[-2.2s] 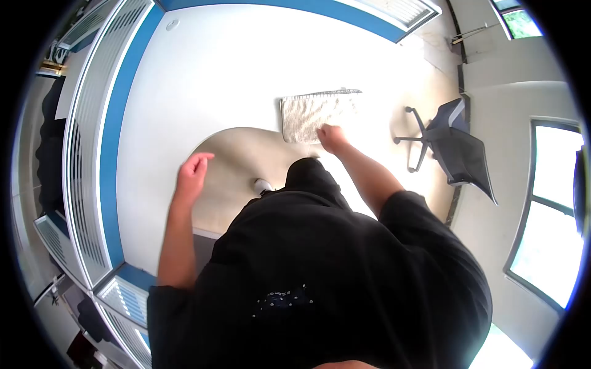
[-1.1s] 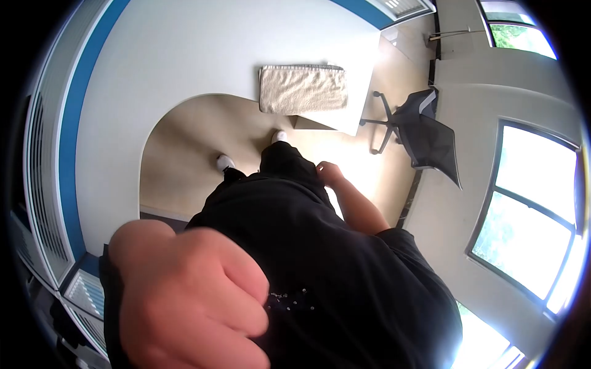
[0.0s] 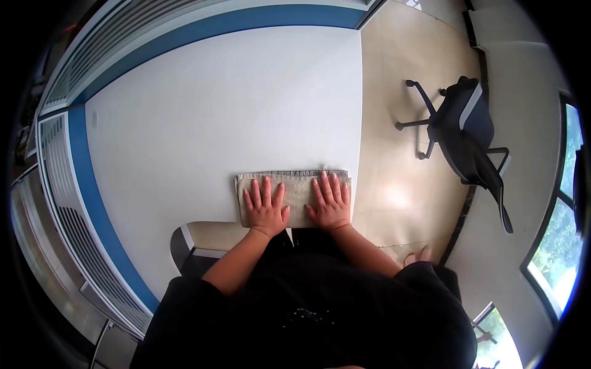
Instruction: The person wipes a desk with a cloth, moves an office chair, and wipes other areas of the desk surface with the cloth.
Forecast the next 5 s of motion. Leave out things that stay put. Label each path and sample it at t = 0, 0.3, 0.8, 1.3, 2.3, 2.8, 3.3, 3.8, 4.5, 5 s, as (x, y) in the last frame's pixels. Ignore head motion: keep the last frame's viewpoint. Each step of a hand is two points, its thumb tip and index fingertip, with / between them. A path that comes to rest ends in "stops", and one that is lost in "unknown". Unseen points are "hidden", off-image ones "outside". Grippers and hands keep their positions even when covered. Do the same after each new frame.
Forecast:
beige folded cloth: (295, 198) (303, 122) (308, 61) (285, 101) (249, 175) (247, 185) (245, 193) (231, 231) (221, 260) (218, 274)
left hand: (287, 207)/(282, 184) (294, 134)/(290, 103) (294, 60)/(297, 40) unknown
right hand: (307, 206)/(314, 179) (318, 130)/(327, 98) (321, 64)/(323, 37) unknown

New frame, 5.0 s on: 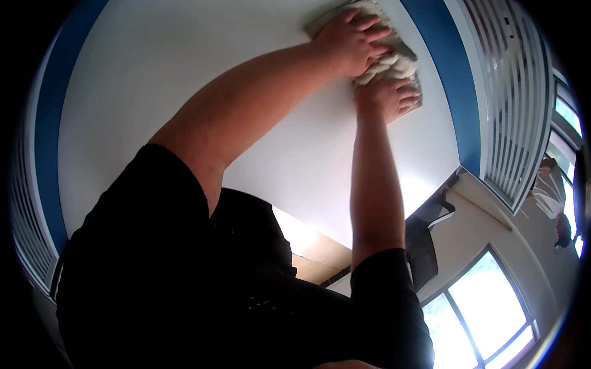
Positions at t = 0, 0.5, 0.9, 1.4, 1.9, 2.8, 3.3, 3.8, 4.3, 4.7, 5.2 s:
beige folded cloth: (377, 57) (355, 76) (361, 76) (322, 52) (277, 37) (284, 40) (265, 101) (280, 170) (294, 247) (288, 240) (240, 211)
left hand: (374, 61)/(386, 48) (344, 82)/(355, 66) (347, 90)/(354, 72) (309, 66)/(316, 42) (261, 33)/(272, 8) (276, 34)/(280, 10) (254, 89)/(237, 65) (273, 175)/(262, 156) (291, 252)/(284, 246) (284, 248)/(277, 239) (234, 221)/(219, 212)
right hand: (380, 71)/(412, 80) (351, 88)/(394, 93) (356, 95)/(395, 96) (328, 72)/(369, 67) (282, 51)/(323, 32) (285, 50)/(323, 29) (280, 96)/(300, 62) (289, 174)/(306, 150) (302, 247)/(311, 236) (298, 239)/(307, 227) (252, 206)/(263, 188)

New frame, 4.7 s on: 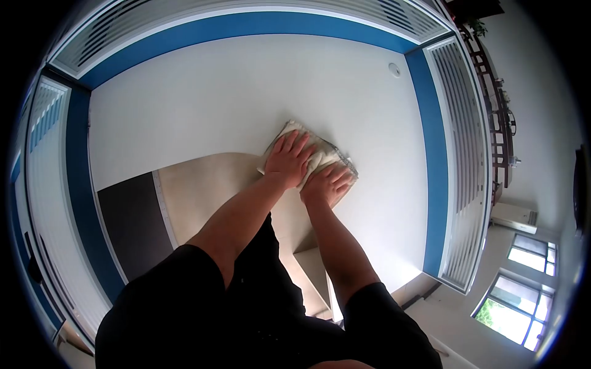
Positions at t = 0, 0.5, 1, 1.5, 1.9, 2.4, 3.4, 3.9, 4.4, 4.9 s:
beige folded cloth: (311, 162) (328, 97) (336, 58) (325, 63) (287, 129) (279, 130) (293, 54) (276, 64) (242, 127) (244, 127)
left hand: (306, 161)/(312, 145) (326, 91)/(329, 78) (335, 57)/(330, 41) (323, 65)/(318, 49) (285, 136)/(281, 116) (274, 139)/(276, 120) (288, 55)/(287, 41) (272, 66)/(270, 50) unknown
right hand: (314, 175)/(337, 165) (333, 106)/(356, 102) (342, 59)/(355, 43) (331, 67)/(345, 53) (300, 131)/(318, 114) (289, 135)/(306, 110) unknown

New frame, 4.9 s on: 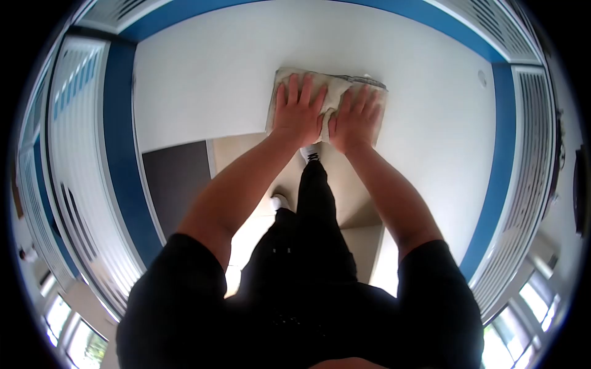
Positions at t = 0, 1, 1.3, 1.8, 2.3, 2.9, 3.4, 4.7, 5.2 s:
beige folded cloth: (328, 106) (339, 24) (334, 28) (276, 106) (272, 83) (226, 32) (158, 52) (196, 71) (175, 82)
small white scrap: hidden hidden (136, 85) (136, 85) (136, 85) (136, 85) hidden hidden (152, 124)
left hand: (321, 113)/(325, 87) (329, 32)/(326, 13) (330, 31)/(327, 12) (266, 118)/(265, 91) (264, 95)/(267, 71) (233, 40)/(227, 24) (164, 64)/(155, 49) (153, 88)/(146, 85) (165, 124)/(164, 119)
right hand: (333, 117)/(351, 90) (338, 31)/(356, 15) (339, 32)/(357, 16) (282, 114)/(304, 89) (279, 93)/(300, 68) (241, 40)/(265, 18) (164, 66)/(179, 39) (211, 76)/(221, 44) (178, 75)/(169, 61)

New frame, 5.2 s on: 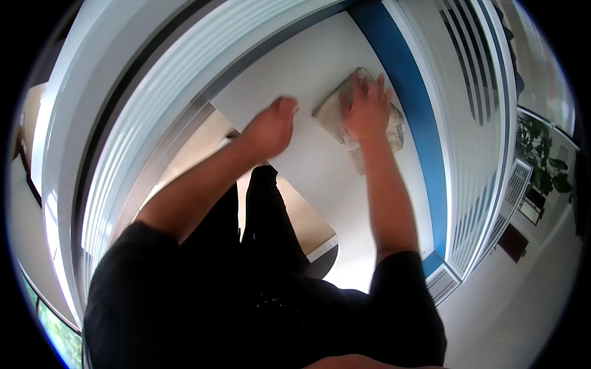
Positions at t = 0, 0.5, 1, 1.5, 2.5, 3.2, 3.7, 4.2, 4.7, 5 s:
beige folded cloth: (358, 118) (360, 110) (351, 80) (356, 91) (383, 172) (381, 197) (372, 185) (385, 179) (334, 268) (290, 311)
small white scrap: (295, 109) (244, 179) (246, 177) (253, 195) (340, 28) hidden hidden hidden hidden hidden
left hand: (289, 114)/(292, 105) (239, 190)/(241, 183) (240, 188)/(242, 181) (247, 204)/(249, 199) (321, 38)/(326, 30) (336, 42)/(342, 18) (344, 216)/(358, 220) (369, 209)/(373, 199) (318, 296)/(319, 293) (263, 329)/(266, 327)
right hand: (349, 95)/(363, 76) (334, 113)/(356, 80) (332, 56)/(356, 39) (323, 65)/(345, 35) (358, 166)/(375, 146) (345, 211)/(362, 189) (245, 320)/(247, 318) (162, 304)/(161, 298) (159, 318)/(157, 314) (167, 327)/(164, 322)

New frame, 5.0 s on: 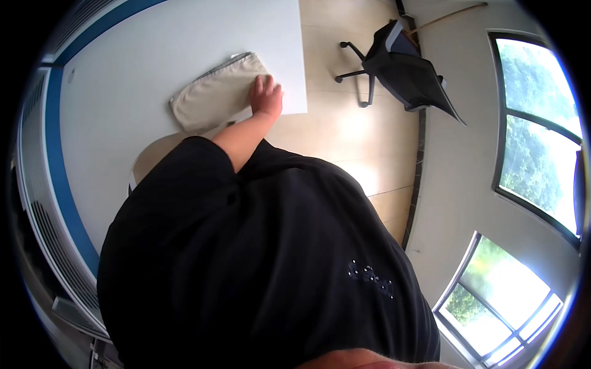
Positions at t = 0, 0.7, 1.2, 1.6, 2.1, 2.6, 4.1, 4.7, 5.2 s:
beige folded cloth: (220, 92) (236, 87) (239, 100) stops
black office chair: (402, 69) (402, 69) (407, 71) (402, 84) (388, 132) (399, 148) (326, 195) (269, 196) (218, 231)
left hand: (280, 90)/(278, 83) (287, 105)/(285, 80) (368, 135)/(360, 132) (363, 217)/(356, 214) (419, 223)/(427, 218) (448, 205)/(447, 195) (393, 260)/(393, 251) (352, 254)/(345, 244) (293, 273)/(276, 267)
right hand: (349, 207)/(351, 203) (444, 113)/(462, 105) (443, 103)/(441, 94) (438, 132)/(436, 122) (434, 199)/(429, 191) (462, 180)/(460, 181) (422, 199)/(414, 201) (359, 168)/(348, 176) (277, 226)/(263, 231)

